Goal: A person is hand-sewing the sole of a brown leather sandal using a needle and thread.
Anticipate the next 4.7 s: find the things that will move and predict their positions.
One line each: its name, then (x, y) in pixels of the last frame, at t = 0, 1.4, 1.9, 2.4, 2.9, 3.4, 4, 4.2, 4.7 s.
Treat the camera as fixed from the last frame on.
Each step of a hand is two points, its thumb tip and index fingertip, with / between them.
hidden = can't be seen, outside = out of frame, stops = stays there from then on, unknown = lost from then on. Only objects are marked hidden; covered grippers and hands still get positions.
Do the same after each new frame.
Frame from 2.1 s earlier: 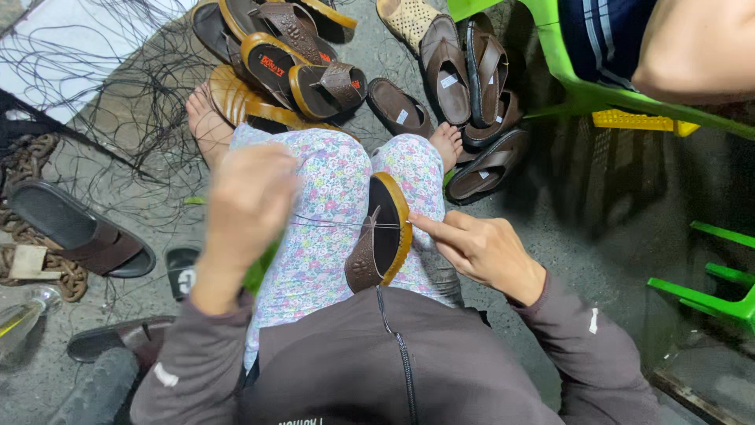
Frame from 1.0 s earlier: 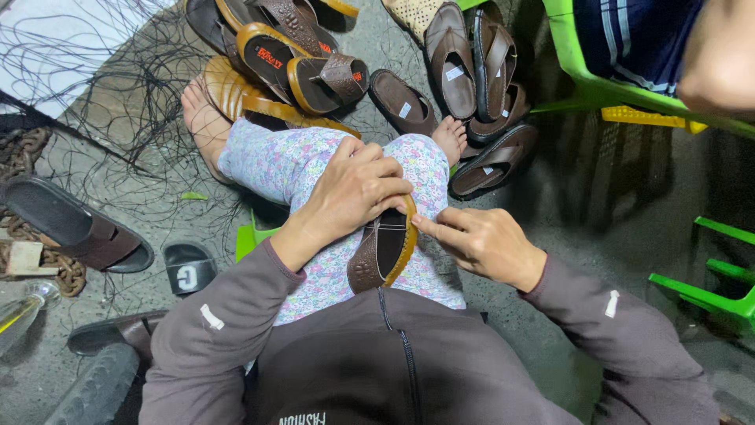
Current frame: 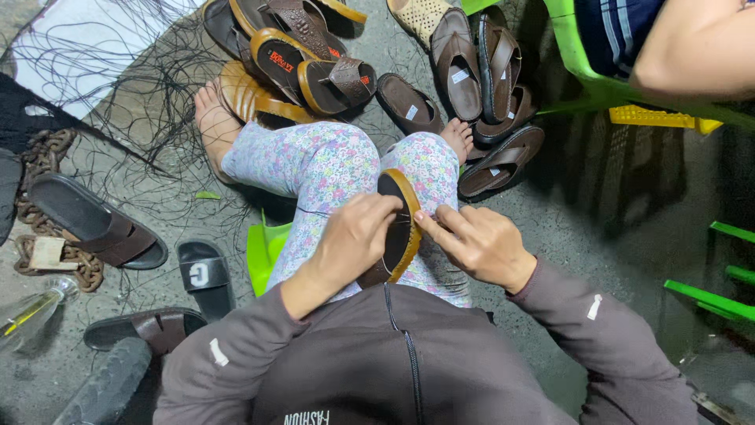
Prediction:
wooden-handled stitching awl: (429, 224) (437, 248) (662, 211) (447, 226) (444, 226) (447, 210) (481, 199) (506, 209) (434, 220)
black sewing thread: (321, 214) (351, 203) (385, 209) (403, 218) (402, 220) (380, 199) (432, 217) (385, 213) (352, 218)
left hand: (390, 219)/(405, 214) (394, 242)/(393, 248) (378, 231)/(378, 237) (392, 229)/(397, 228) (373, 222)/(378, 223) (344, 78)/(355, 90) (418, 244)/(424, 255) (146, 138)/(157, 151) (347, 196)/(349, 174)
right hand: (443, 236)/(422, 222) (438, 259)/(433, 247) (673, 199)/(667, 181) (429, 235)/(427, 216) (417, 240)/(414, 232) (421, 229)/(421, 229) (457, 211)/(450, 215) (501, 226)/(483, 199) (446, 229)/(422, 215)

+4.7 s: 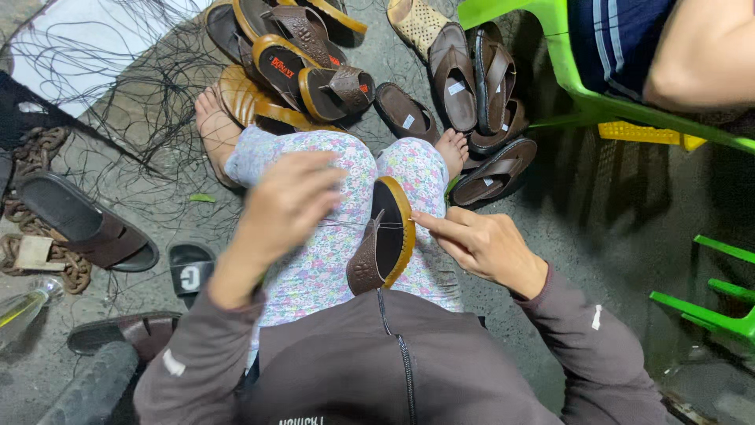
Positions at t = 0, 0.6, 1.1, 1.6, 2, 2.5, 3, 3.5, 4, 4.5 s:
wooden-handled stitching awl: (429, 227) (434, 226) (428, 222) (427, 227) (427, 227) (495, 229) (467, 246) (438, 252) (631, 215) (435, 237)
black sewing thread: (348, 223) (392, 226) (392, 226) (391, 225) (394, 229) (440, 223) (351, 207) (353, 209) (376, 217) (404, 236)
left hand: (345, 201)/(347, 180) (410, 205)/(408, 198) (412, 202)/(408, 197) (388, 248)/(385, 247) (384, 226)/(407, 221) (403, 225)/(400, 209) (396, 252)/(394, 249) (392, 238)/(390, 247) (376, 240)/(375, 244) (387, 235)/(395, 230)
right hand: (441, 236)/(418, 221) (455, 240)/(421, 222) (440, 235)/(421, 228) (431, 242)/(419, 230) (442, 239)/(419, 226) (519, 251)/(481, 226) (431, 247)/(430, 240) (437, 262)/(430, 249) (637, 200)/(627, 217) (415, 243)/(413, 226)

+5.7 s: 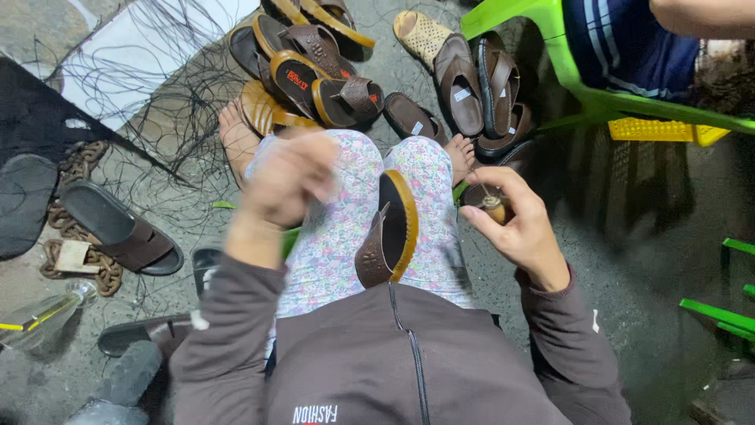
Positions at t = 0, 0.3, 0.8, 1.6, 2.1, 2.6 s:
brown leather sandal with tan sole: (389, 230) (389, 230) (394, 233) (414, 241) (406, 241) (402, 236)
wooden-handled stitching awl: (492, 207) (466, 258) (456, 244) (465, 200) (448, 201) (442, 234)
black sewing thread: (383, 210) (336, 258) (336, 258) (336, 258) hidden hidden
left hand: (320, 157)/(326, 172) (189, 162)/(163, 155) (390, 259)/(386, 261) (381, 255)/(385, 221) (382, 234)/(385, 223) (426, 213)/(436, 185)
right hand: (461, 214)/(467, 182) (443, 272)/(442, 265) (431, 244)/(430, 243) (432, 203)/(439, 185) (433, 205)/(427, 170) (449, 249)/(428, 229)

